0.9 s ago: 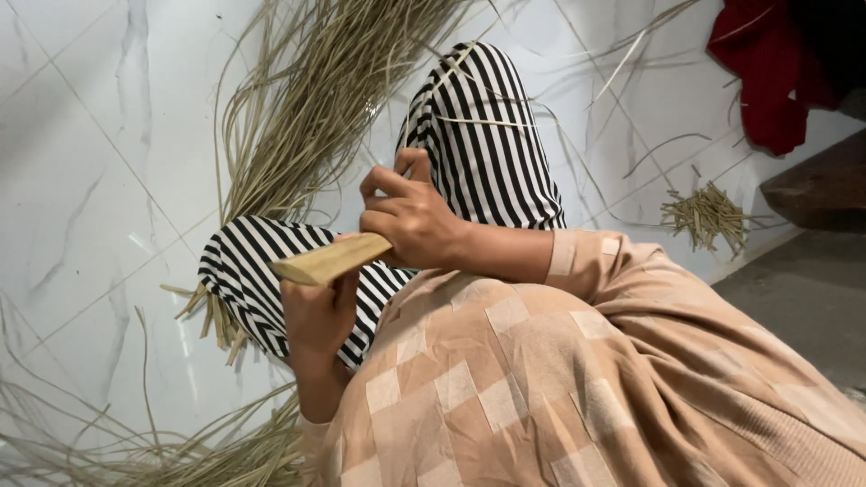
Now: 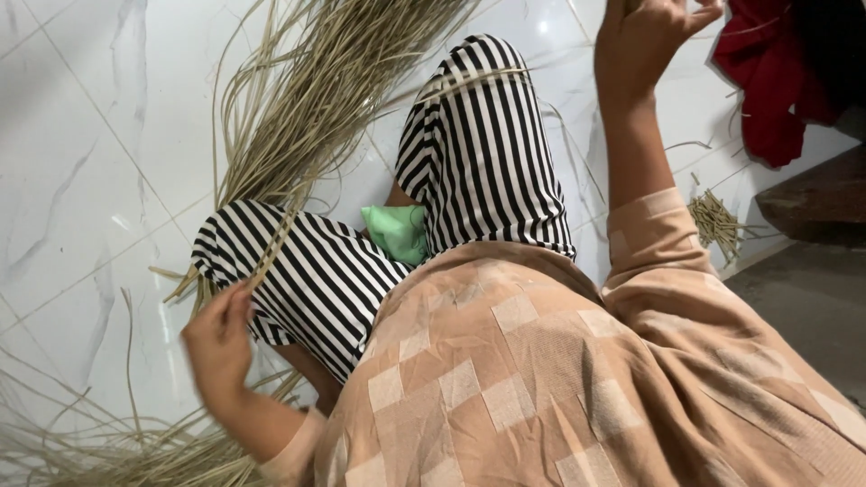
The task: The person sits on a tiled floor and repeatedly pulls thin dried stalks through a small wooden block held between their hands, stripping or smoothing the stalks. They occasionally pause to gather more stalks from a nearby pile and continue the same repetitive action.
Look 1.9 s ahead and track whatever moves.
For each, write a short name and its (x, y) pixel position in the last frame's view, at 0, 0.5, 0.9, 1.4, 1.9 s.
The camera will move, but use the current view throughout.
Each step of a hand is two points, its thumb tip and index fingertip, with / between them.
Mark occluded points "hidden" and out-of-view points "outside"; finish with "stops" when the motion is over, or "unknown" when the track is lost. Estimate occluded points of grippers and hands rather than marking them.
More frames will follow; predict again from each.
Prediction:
flat wooden scraper block: (372, 232) (389, 225) (327, 235) (406, 50) (352, 235)
small bunch of thin dried stalks: (325, 156) (351, 99) (461, 98) (404, 183) (431, 95)
left hand: (244, 293)/(248, 280) (288, 228)/(287, 228) (359, 241)/(356, 239) (373, 276)/(381, 292) (384, 259)/(384, 252)
right hand: outside/(617, 21) (380, 164)/(409, 180) (344, 212)/(374, 214) (414, 65)/(406, 65) (351, 212)/(370, 203)

